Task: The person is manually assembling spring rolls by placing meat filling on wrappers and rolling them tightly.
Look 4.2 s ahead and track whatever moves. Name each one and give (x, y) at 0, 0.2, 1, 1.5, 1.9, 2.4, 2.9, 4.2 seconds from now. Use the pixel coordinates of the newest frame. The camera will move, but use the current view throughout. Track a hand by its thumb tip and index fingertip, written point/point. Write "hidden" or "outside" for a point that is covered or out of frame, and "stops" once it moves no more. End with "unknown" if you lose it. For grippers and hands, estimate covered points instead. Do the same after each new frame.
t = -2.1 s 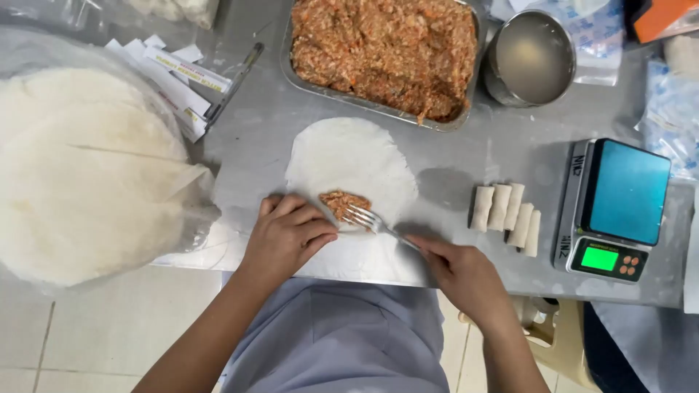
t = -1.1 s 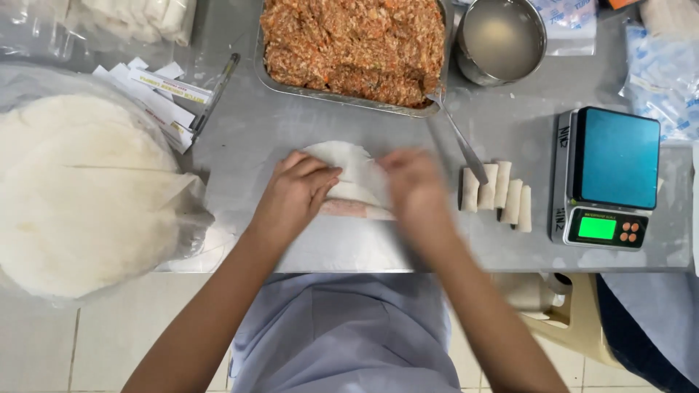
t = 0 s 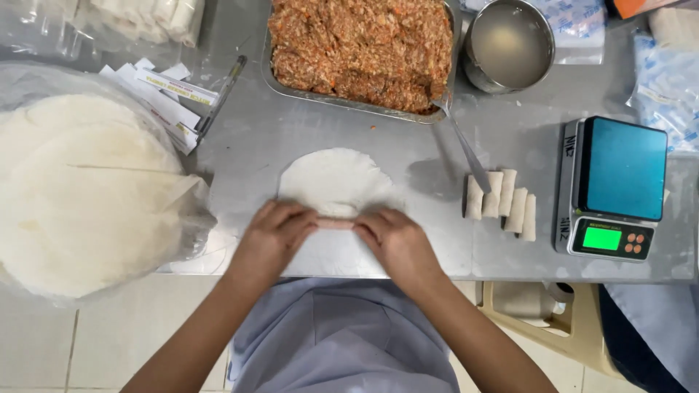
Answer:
spring roll wrapper with meat filling: (339, 191) (338, 185) (349, 180) (348, 178) (345, 218) (349, 221) (346, 214) (421, 216)
left hand: (314, 225)/(316, 217) (301, 210)/(302, 204) (338, 210)/(361, 167) (334, 219)/(356, 208) (339, 263)/(357, 251) (346, 256)/(350, 237) (338, 230)/(337, 222) (194, 247)/(194, 221)
right hand: (357, 228)/(356, 221) (315, 224)/(314, 220) (357, 218)/(353, 212) (507, 77)/(529, 40) (354, 277)/(337, 214) (352, 265)/(348, 250) (344, 243)/(347, 232) (423, 238)/(433, 225)

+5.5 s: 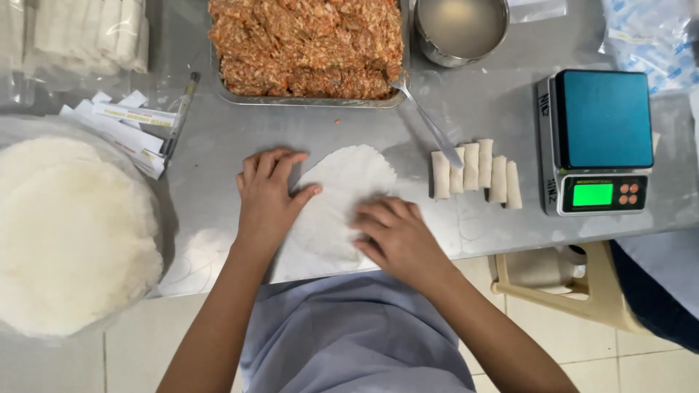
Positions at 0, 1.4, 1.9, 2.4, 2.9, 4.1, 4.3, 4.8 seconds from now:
metal fork: (428, 120) (428, 120) (428, 120) (429, 106) (396, 101) (345, 215) (330, 198) (424, 113)
spring roll wrapper with meat filling: (341, 202) (336, 223) (337, 220) (339, 219) (298, 188) (298, 188) (298, 188) (302, 207)
left hand: (320, 187)/(305, 160) (330, 167)/(331, 149) (320, 207)/(326, 186) (329, 204)/(331, 199) (309, 204)/(314, 180) (296, 249)/(298, 242) (299, 244)/(299, 244) (309, 249)/(311, 246)
right hand: (356, 244)/(353, 226) (378, 196)/(401, 144) (398, 179)/(390, 155) (450, 125)/(438, 104) (412, 121)/(399, 119) (396, 230)/(373, 219) (366, 215)/(338, 201) (451, 146)/(431, 126)

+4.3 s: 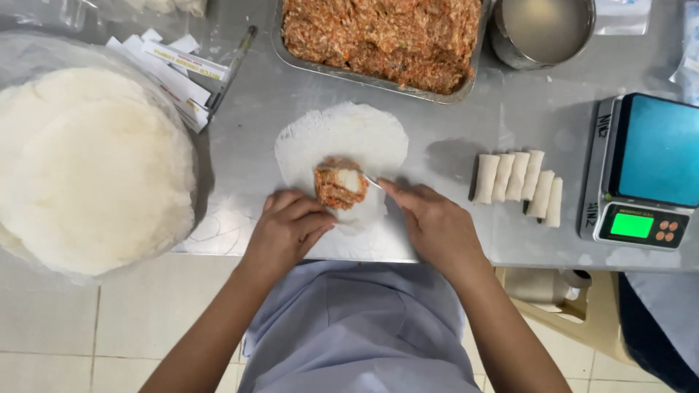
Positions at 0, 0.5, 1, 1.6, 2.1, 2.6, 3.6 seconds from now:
metal fork: (377, 183) (485, 113) (480, 135) stops
spring roll wrapper with meat filling: (342, 166) (346, 188) (344, 180) (349, 179) (361, 173) (353, 177) (359, 207)
left hand: (333, 224)/(332, 224) (343, 231)/(345, 228) (341, 222)/(338, 211) (319, 210)/(330, 206) (351, 205)/(367, 193) (346, 217)/(365, 204) (358, 248)/(359, 237)
right hand: (406, 206)/(380, 188) (502, 151)/(487, 127) (346, 221)/(342, 219) (324, 209)/(318, 180) (378, 212)/(368, 202) (519, 59)/(539, 29) (362, 247)/(358, 235)

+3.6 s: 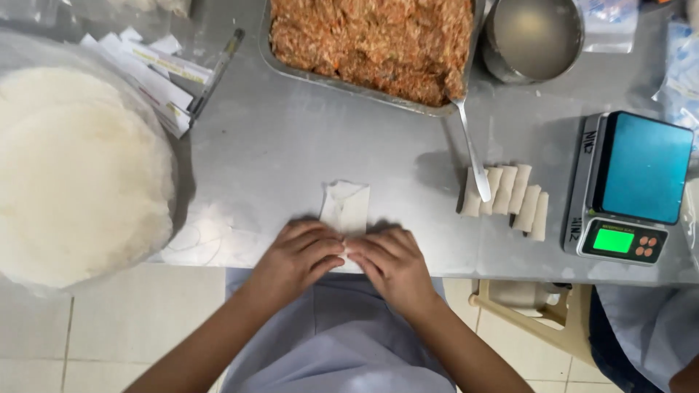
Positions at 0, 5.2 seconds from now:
spring roll wrapper with meat filling: (346, 218) (582, 219)
left hand: (346, 260)/(346, 249) (141, 223)/(96, 177)
right hand: (350, 259)/(345, 246) (565, 229)/(579, 229)

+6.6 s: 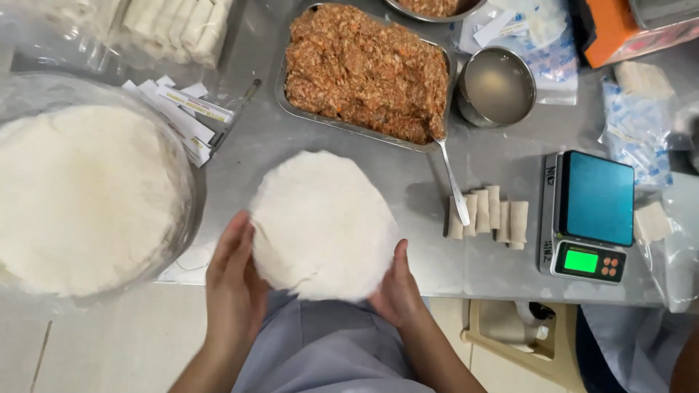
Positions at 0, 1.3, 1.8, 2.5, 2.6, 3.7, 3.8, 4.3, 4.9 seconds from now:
thin round white wrappers: (324, 225) (318, 222) (319, 225) (323, 227) (323, 229) (335, 242) (334, 245) (338, 242) (352, 254)
left hand: (240, 239)/(246, 218) (353, 281)/(352, 272) (349, 273)/(350, 270) (353, 258)/(350, 251) (348, 254)/(347, 255) (339, 228)/(355, 210) (346, 242)/(360, 214) (364, 238)/(363, 213) (347, 219)/(346, 217)
right hand: (404, 242)/(354, 230) (362, 281)/(367, 248) (362, 275)/(369, 247) (363, 250)/(369, 243) (365, 250)/(370, 247) (382, 250)/(378, 235) (378, 248)/(379, 234) (384, 227)/(379, 209) (384, 217)/(370, 217)

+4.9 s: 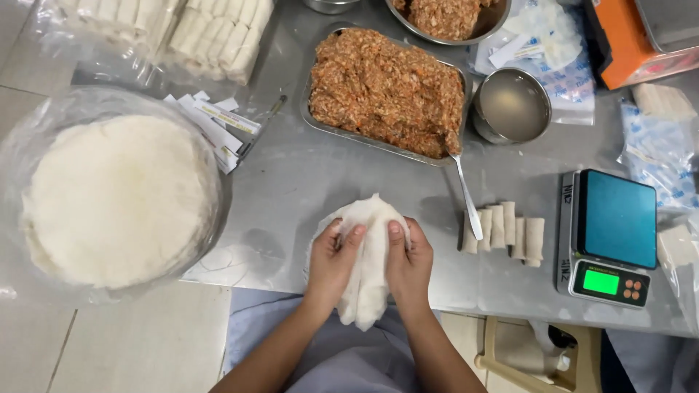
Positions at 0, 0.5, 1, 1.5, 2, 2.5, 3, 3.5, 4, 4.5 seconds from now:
thin round white wrappers: (366, 258) (348, 244) (363, 254) (364, 255) (361, 246) (377, 234) (369, 247) (373, 236) (377, 227) (405, 230)
left hand: (362, 223)/(360, 221) (263, 206)/(269, 217) (322, 267)/(314, 270) (361, 228)/(344, 206) (351, 228)/(363, 216) (387, 233)/(361, 210) (364, 217)/(374, 211) (386, 236)/(363, 203) (307, 196)/(291, 204) (289, 304)/(288, 307)
right hand: (398, 223)/(384, 222) (436, 229)/(423, 233) (402, 235)/(403, 206) (364, 228)/(361, 214) (385, 237)/(386, 223) (390, 223)/(377, 218) (399, 249)/(396, 230) (388, 217)/(380, 215) (452, 215)/(444, 212) (397, 199)/(404, 166)

